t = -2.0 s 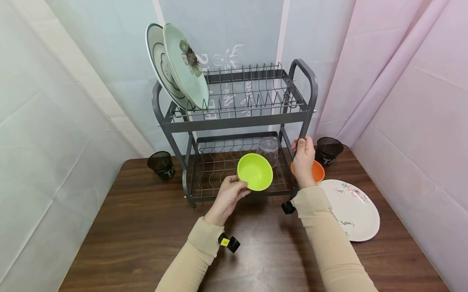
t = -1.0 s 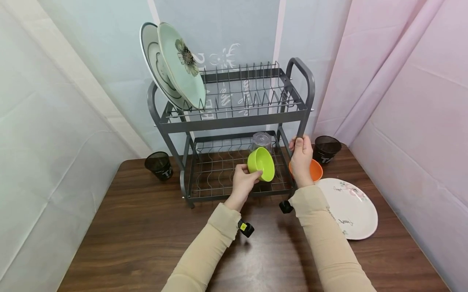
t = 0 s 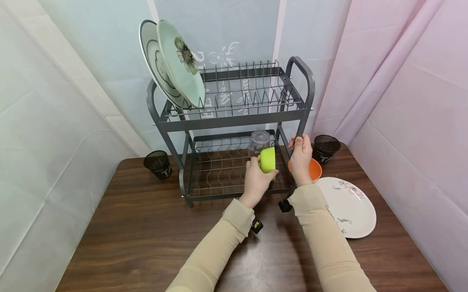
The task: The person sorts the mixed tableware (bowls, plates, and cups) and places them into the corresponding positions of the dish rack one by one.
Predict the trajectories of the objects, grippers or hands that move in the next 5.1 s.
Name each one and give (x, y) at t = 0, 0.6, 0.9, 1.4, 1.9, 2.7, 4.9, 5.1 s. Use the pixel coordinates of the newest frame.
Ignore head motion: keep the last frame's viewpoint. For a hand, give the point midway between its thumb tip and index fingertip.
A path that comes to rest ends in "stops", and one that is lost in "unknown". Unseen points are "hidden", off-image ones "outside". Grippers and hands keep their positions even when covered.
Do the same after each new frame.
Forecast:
left hand: (274, 166) (277, 167) (277, 166) (277, 166) (273, 166) (193, 154) (179, 151) (179, 151)

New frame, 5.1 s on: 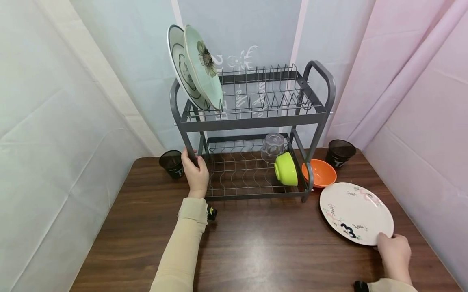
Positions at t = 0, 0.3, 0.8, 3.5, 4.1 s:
white floral plate: (356, 213) (357, 213) (355, 215) (296, 205) (272, 210)
left hand: (196, 151) (196, 151) (196, 151) (256, 204) (247, 215)
right hand: (396, 242) (393, 243) (383, 244) (333, 227) (310, 227)

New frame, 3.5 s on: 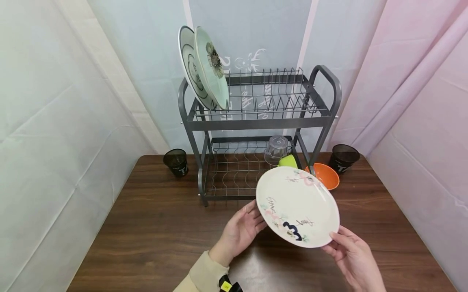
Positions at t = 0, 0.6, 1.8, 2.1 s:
white floral plate: (298, 207) (274, 211) (227, 179) hidden
left hand: (259, 204) (249, 214) (204, 198) unknown
right hand: (334, 230) (311, 229) (322, 173) unknown

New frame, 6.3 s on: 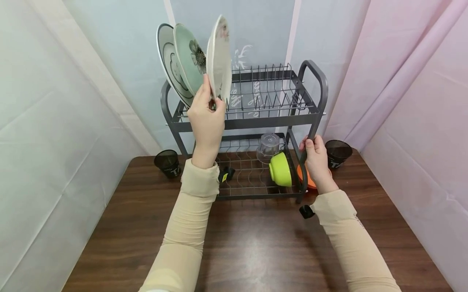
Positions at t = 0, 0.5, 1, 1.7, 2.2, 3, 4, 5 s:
white floral plate: (220, 62) (232, 64) (233, 65) (225, 61) (218, 59) (211, 61) (210, 65) (210, 65)
left hand: (213, 84) (210, 82) (214, 83) (211, 76) (205, 76) (205, 76) (209, 83) (201, 133)

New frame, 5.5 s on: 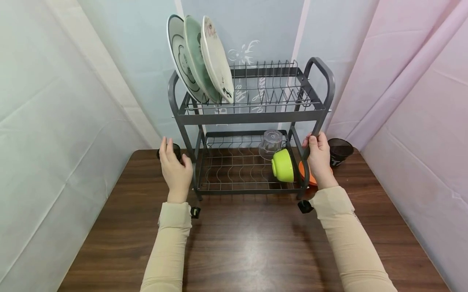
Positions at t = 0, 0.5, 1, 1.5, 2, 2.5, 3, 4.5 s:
dark translucent cup: (173, 154) (170, 158) (170, 157) (170, 156) (170, 156) (166, 157) (164, 161) (172, 171)
left hand: (177, 147) (164, 161) (167, 162) (170, 159) (170, 159) (168, 161) (166, 164) (174, 175)

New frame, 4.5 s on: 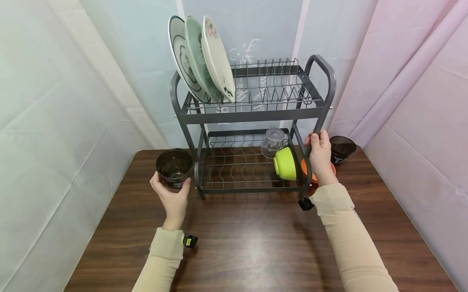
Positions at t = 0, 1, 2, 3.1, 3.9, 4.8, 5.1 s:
dark translucent cup: (175, 170) (236, 187) (252, 178) (237, 142) (248, 143) stops
left hand: (177, 174) (236, 191) (243, 170) (234, 136) (249, 137) stops
right hand: (317, 132) (261, 175) (275, 175) (319, 146) (313, 140) stops

